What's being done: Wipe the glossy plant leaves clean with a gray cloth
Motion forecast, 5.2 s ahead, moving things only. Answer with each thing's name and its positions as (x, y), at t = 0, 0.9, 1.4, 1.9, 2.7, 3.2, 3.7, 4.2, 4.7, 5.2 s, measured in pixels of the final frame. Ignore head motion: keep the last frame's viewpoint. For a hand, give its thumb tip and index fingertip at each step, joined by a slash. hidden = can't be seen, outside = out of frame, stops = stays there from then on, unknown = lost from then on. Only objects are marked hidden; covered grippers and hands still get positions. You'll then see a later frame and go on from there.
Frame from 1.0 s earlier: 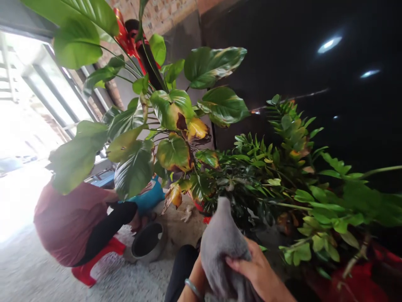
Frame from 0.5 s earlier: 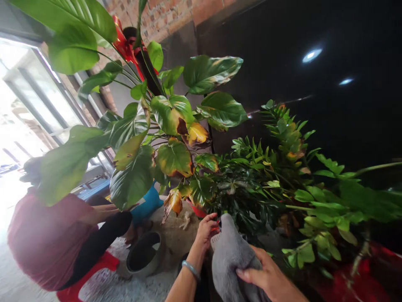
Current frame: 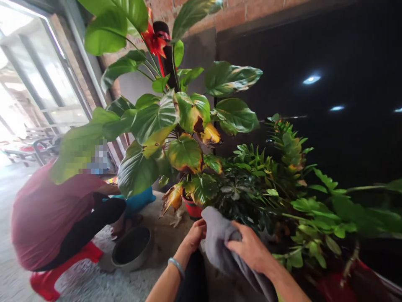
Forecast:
gray cloth: (226, 245) (229, 214) (233, 202) (228, 252) (249, 256) (236, 257) (238, 263) (249, 263) (256, 271) (246, 262)
right hand: (229, 241)/(223, 233) (232, 222)/(227, 211) (235, 211)/(231, 198) (231, 238)/(229, 238) (250, 236)/(247, 233) (239, 248)/(238, 244) (243, 255)/(243, 247) (253, 249)/(251, 250) (265, 242)/(253, 246) (250, 238)/(243, 244)

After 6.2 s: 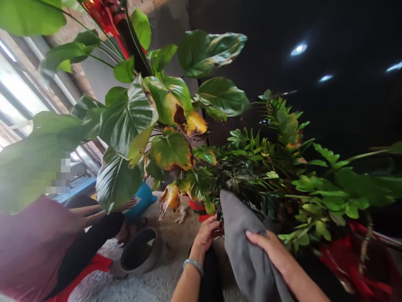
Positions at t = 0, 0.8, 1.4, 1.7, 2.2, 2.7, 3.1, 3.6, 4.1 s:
gray cloth: (249, 249) (297, 235) (284, 233) (255, 255) (252, 245) (238, 237) (251, 211) (269, 214) (282, 239)
right hand: (247, 231)/(244, 231) (297, 215)/(290, 212) (285, 210)/(278, 211) (257, 226)/(253, 232) (253, 221)/(250, 224) (235, 219)/(233, 217) (254, 207)/(251, 206) (273, 206)/(269, 204) (286, 215)/(278, 215)

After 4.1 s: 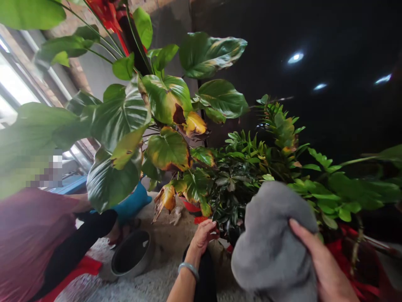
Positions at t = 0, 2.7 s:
gray cloth: (276, 242) (251, 232)
right hand: (281, 217)/(273, 217) (254, 220)/(252, 213)

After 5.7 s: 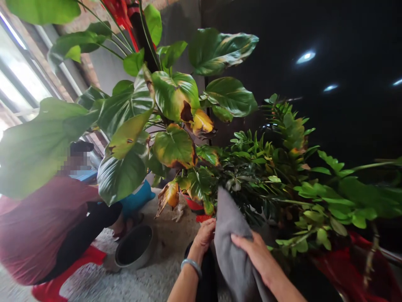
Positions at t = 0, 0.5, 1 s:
gray cloth: (236, 248) (245, 233) (254, 210)
right hand: (231, 235)/(229, 232) (242, 221)/(241, 222) (259, 205)/(255, 205)

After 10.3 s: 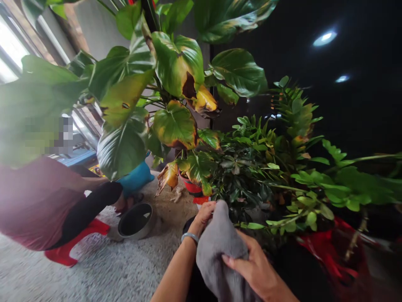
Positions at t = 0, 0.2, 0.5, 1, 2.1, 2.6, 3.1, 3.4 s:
gray cloth: (222, 255) (241, 220) (247, 262) (245, 246) (226, 241) (232, 236) (230, 242) (238, 236)
right hand: (226, 250)/(223, 233) (241, 214)/(239, 213) (254, 238)/(249, 237) (254, 226)/(246, 228) (234, 234)/(232, 229) (233, 232)/(228, 217) (226, 232)/(220, 221) (241, 233)/(237, 223)

